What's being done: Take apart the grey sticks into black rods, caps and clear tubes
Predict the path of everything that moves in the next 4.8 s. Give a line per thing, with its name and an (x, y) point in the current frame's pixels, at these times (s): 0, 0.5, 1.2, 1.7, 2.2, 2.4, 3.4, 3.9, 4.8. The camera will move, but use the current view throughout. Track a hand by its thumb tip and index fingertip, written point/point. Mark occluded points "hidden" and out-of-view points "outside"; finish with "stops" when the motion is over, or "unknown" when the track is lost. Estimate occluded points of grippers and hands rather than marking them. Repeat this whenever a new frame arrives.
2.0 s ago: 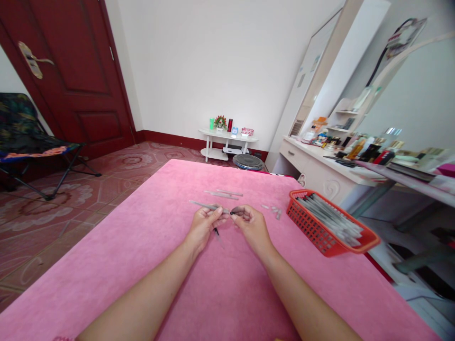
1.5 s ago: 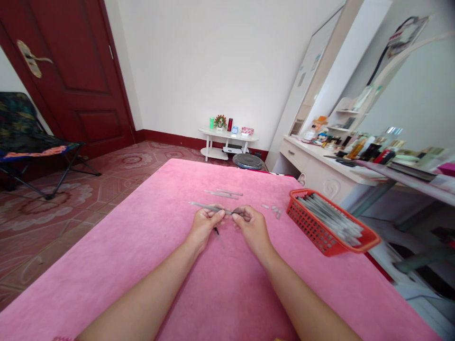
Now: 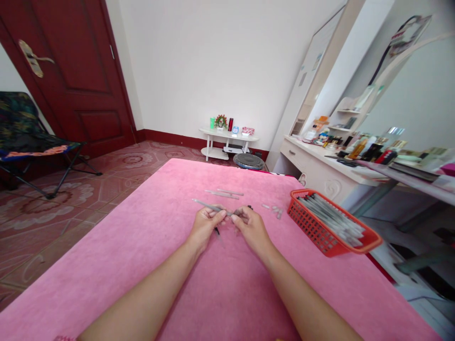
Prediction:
grey translucent pen tube: (215, 207) (214, 208) (215, 208) (214, 207) (216, 204) (228, 207) (236, 208) (236, 210) (236, 216)
clear pen cap: hidden hidden hidden hidden hidden hidden (257, 204) (254, 202) (248, 211)
left hand: (227, 212)/(225, 210) (227, 213)/(225, 210) (228, 214)/(226, 212) (227, 212)/(224, 210) (224, 209)/(227, 207) (228, 212)/(233, 208) (230, 213)/(233, 217) (230, 213)/(234, 217) (228, 216)/(231, 227)
right hand: (233, 215)/(234, 220) (234, 214)/(234, 223) (232, 221)/(236, 224) (232, 220)/(235, 223) (256, 209)/(252, 206) (267, 215)/(263, 203) (256, 204)/(254, 196) (256, 205)/(252, 200) (248, 210)/(242, 212)

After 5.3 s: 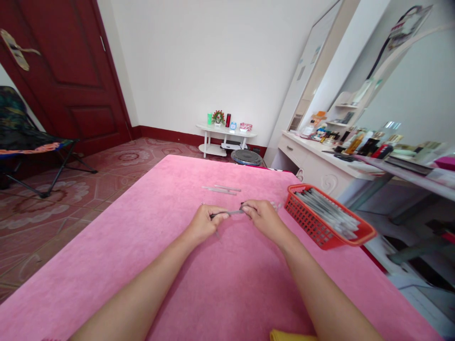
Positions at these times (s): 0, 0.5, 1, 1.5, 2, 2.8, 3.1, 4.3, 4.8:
grey translucent pen tube: (229, 213) (236, 204) (318, 195) hidden hidden hidden hidden hidden hidden
grey translucent pen tube: hidden hidden hidden (219, 190) (217, 192) (198, 195) (194, 193) (185, 193) (200, 196)
black ink refill rod: hidden (211, 219) (211, 219) (211, 219) (211, 219) (211, 220) (209, 219) (216, 203) (223, 202)
left hand: (229, 216)/(233, 218) (207, 198)/(212, 202) (204, 197)/(209, 200) (202, 196)/(207, 199) (203, 197)/(209, 200) (200, 194)/(204, 197) (197, 193)/(200, 194) (187, 190)/(188, 194) (206, 197)/(205, 197)
right hand: (245, 209)/(241, 217) (246, 210)/(245, 212) (323, 201)/(324, 201) (243, 203)/(235, 197) (232, 199)/(230, 198) (213, 236)/(221, 233) (221, 230)/(223, 233) (235, 212)/(234, 215) (241, 206)/(240, 208)

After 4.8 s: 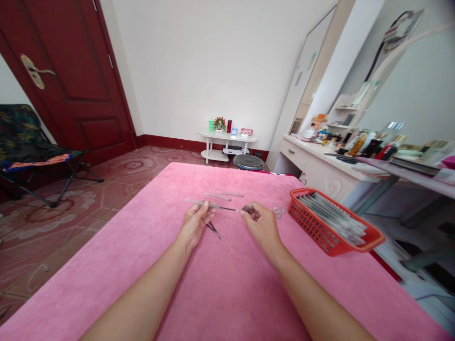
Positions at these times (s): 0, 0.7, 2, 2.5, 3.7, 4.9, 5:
grey translucent pen tube: (203, 204) (204, 204) (207, 206) (210, 207) (212, 209) stops
small black end cap: hidden hidden (254, 209) (234, 211) (233, 213) stops
left hand: (209, 204)/(208, 204) (207, 205)/(208, 204) (211, 206)/(210, 205) (217, 208)/(216, 207) (222, 212)/(220, 208) stops
right hand: (243, 213)/(242, 214) (256, 215)/(251, 205) (256, 211)/(251, 205) (237, 213)/(236, 211) (235, 214)/(236, 217) stops

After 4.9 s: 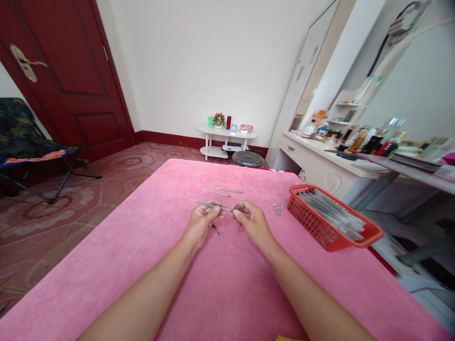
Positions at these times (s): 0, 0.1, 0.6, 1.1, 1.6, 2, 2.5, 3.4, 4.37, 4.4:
grey translucent pen tube: (212, 206) (213, 206) (214, 206) (212, 204) (211, 204) (211, 205) (211, 205) (212, 204) (227, 206) (227, 206)
clear pen cap: hidden hidden hidden hidden (271, 209) (261, 210) (243, 206) (238, 209) (258, 195) (258, 195)
left hand: (222, 208)/(220, 205) (221, 208)/(220, 205) (222, 209)/(221, 205) (219, 207)/(219, 205) (218, 206)/(218, 204) (218, 206)/(217, 204) (218, 206)/(218, 204) (217, 205)/(216, 204) (225, 208)/(231, 210) (225, 208)/(231, 211)
right hand: (235, 211)/(235, 214) (236, 209)/(236, 216) (236, 208)/(236, 218) (249, 204)/(246, 207) (273, 210)/(266, 207) (262, 212)/(257, 207) (245, 206)/(246, 204) (238, 213)/(235, 209) (262, 195)/(260, 192) (262, 195)/(260, 193)

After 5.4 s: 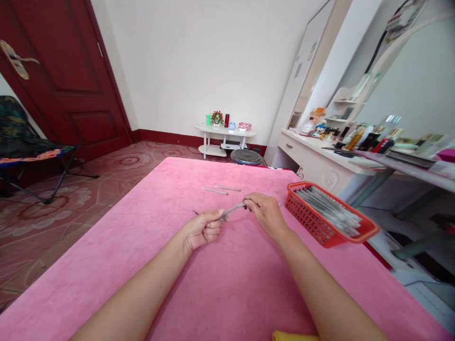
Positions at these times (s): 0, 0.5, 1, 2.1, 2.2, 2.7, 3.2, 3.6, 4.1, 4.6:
grey translucent pen tube: (229, 211) (227, 211) (229, 212) (228, 212) (229, 212) (255, 188) (326, 198) hidden hidden hidden
grey translucent pen tube: (215, 191) (215, 191) (215, 191) (215, 191) (215, 191) (215, 191) (215, 191) (215, 191) (215, 191) (199, 196)
left hand: (223, 212)/(227, 221) (228, 215)/(230, 218) (227, 219)/(230, 216) (226, 215)/(229, 218) (227, 216)/(229, 218) (196, 198)/(206, 196) (185, 195)/(198, 195) (183, 194)/(197, 195) (187, 195)/(199, 195) (200, 198)/(207, 199)
right hand: (246, 201)/(242, 206) (247, 202)/(245, 210) (245, 202)/(248, 216) (243, 207)/(242, 212) (242, 211)/(239, 212) (273, 198)/(270, 197) (335, 207)/(336, 206) (271, 204)/(266, 201) (220, 200)/(218, 196) (216, 221)/(211, 218)

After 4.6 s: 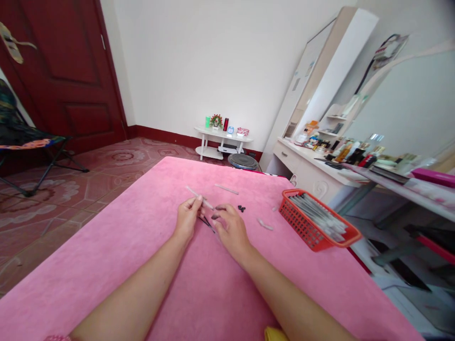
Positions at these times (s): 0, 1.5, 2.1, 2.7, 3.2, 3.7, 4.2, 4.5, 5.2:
grey translucent pen tube: (200, 197) (186, 193) (195, 196) (214, 204) (210, 201) (210, 202) stops
black ink refill rod: (207, 223) (211, 208) (222, 203) (225, 202) hidden hidden hidden hidden hidden
small black end cap: hidden hidden hidden hidden (245, 207) (249, 207) (240, 203) (236, 205) (233, 206)
left hand: (202, 198)/(207, 201) (188, 193)/(189, 195) (199, 196)/(199, 197) (217, 203)/(218, 203) (210, 202)/(212, 201) (211, 203)/(212, 202) (215, 203)/(215, 203) (217, 204)/(219, 204) (219, 205)/(221, 206)
right hand: (215, 222)/(211, 219) (224, 221)/(225, 225) (242, 209)/(240, 210) (246, 201)/(243, 200) (250, 214)/(242, 206) (249, 211)/(246, 209) (242, 207)/(238, 204) (237, 208)/(234, 203) (236, 210)/(234, 206)

